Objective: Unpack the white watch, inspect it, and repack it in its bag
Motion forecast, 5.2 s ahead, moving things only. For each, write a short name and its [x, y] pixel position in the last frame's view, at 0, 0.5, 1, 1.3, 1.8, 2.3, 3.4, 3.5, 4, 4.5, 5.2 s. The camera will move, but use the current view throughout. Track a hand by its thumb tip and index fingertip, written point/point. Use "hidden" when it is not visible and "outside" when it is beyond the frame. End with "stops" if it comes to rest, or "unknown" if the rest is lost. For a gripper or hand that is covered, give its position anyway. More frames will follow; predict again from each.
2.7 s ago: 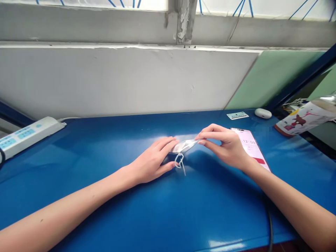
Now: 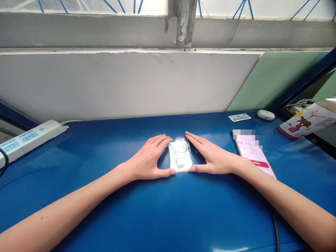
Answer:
left hand: [176, 174]/[175, 140] [176, 173]/[173, 138] [170, 157]/[170, 137] [173, 157]/[167, 139] [173, 166]/[171, 142] [173, 169]/[170, 143] [172, 161]/[169, 130] [171, 160]/[168, 128] [173, 164]/[172, 143] [173, 164]/[171, 144] [174, 168]/[171, 145]

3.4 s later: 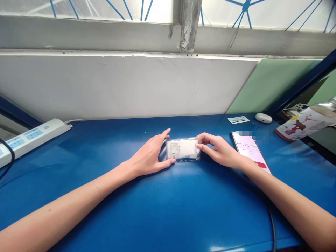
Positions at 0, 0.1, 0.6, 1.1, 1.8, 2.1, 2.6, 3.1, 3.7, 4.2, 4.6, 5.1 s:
left hand: [173, 160]/[171, 130] [172, 160]/[170, 129] [174, 163]/[174, 144] [174, 164]/[173, 144] [175, 167]/[173, 145] [174, 168]/[172, 146] [175, 167]/[173, 146] [174, 166]/[175, 146] [174, 166]/[175, 146] stops
right hand: [198, 145]/[196, 146] [197, 146]/[193, 141] [196, 160]/[190, 141] [195, 163]/[190, 141] [195, 167]/[191, 142] [196, 166]/[191, 142] [190, 157]/[187, 145] [193, 151]/[186, 146] [192, 152]/[185, 143] [197, 154]/[183, 147] [196, 149]/[184, 144] [199, 150]/[192, 153]

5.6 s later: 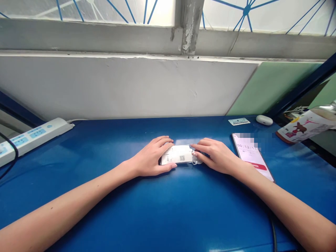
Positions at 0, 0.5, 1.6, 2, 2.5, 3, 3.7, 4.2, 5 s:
white wristwatch: hidden [193, 150] [195, 150] [196, 150] [196, 135] [192, 139] [188, 123] [183, 137] [180, 138]
left hand: [175, 166]/[177, 148] [173, 162]/[176, 144] [171, 163]/[175, 146] [172, 164]/[175, 147] [173, 164]/[176, 147] [173, 149]/[173, 124] [179, 142]/[184, 147] [191, 150]/[200, 161] [186, 148]/[191, 158]
right hand: [194, 153]/[190, 149] [193, 158]/[188, 151] [199, 157]/[192, 146] [198, 155]/[191, 148] [207, 140]/[199, 132] [203, 142]/[195, 134] [180, 119]/[176, 124] [179, 116]/[163, 123] [184, 118]/[163, 123]

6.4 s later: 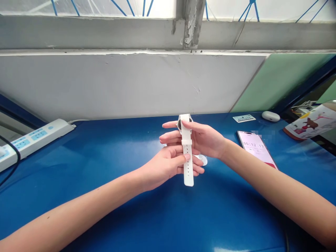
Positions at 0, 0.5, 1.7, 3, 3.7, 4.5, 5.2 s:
white wristwatch: [186, 138] [195, 122] [185, 137] [183, 137] [180, 132] [203, 143] [197, 150]
left hand: [199, 154]/[200, 160] [206, 191]/[214, 162] [198, 148]/[199, 159] [187, 145]/[197, 160] [172, 139]/[176, 133] [184, 162]/[183, 146] [183, 160]/[184, 145]
right hand: [180, 121]/[165, 126] [200, 105]/[185, 104] [188, 111]/[169, 123] [190, 109]/[167, 123] [190, 136]/[182, 123] [216, 148]/[206, 143] [204, 156]/[194, 153]

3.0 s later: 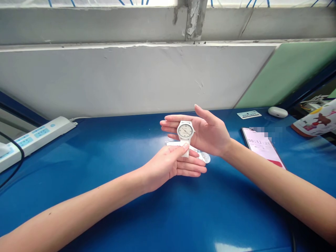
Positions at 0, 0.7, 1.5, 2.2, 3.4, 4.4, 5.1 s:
clear plastic bag with white card: [177, 146] [177, 146] [184, 150] stops
white wristwatch: [185, 134] [182, 129] [206, 141] [200, 148] [197, 148] hidden hidden
left hand: [189, 143]/[199, 158] [174, 137]/[177, 130] [186, 160]/[185, 143] [185, 158]/[186, 143] [185, 159]/[184, 143] [184, 162]/[186, 142] [184, 162]/[185, 143]
right hand: [192, 105]/[169, 120] [192, 133]/[184, 120] [219, 146]/[209, 140] [206, 154]/[196, 151] [209, 151]/[201, 148] [204, 159]/[197, 146] [202, 163]/[191, 150]

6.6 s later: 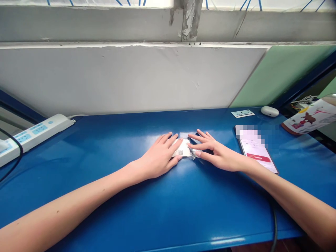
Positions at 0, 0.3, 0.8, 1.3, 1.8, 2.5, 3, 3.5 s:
clear plastic bag with white card: [182, 148] [182, 148] [185, 153] [188, 144] [191, 158] [192, 159] [189, 155] [190, 154]
white wristwatch: hidden hidden hidden [195, 141] [193, 154] [191, 155] [191, 151] [191, 151]
left hand: [180, 157]/[183, 141] [181, 160]/[182, 140] [181, 161]/[189, 148] [178, 158]/[184, 139] [182, 174]/[184, 134] [181, 164]/[183, 147] [177, 154]/[181, 147] [177, 154]/[176, 137]
right hand: [195, 155]/[185, 147] [197, 149]/[187, 145] [201, 149]/[190, 146] [208, 139]/[205, 139] [199, 141]/[195, 144] [197, 156]/[190, 140] [196, 158]/[188, 137] [197, 173]/[189, 136]

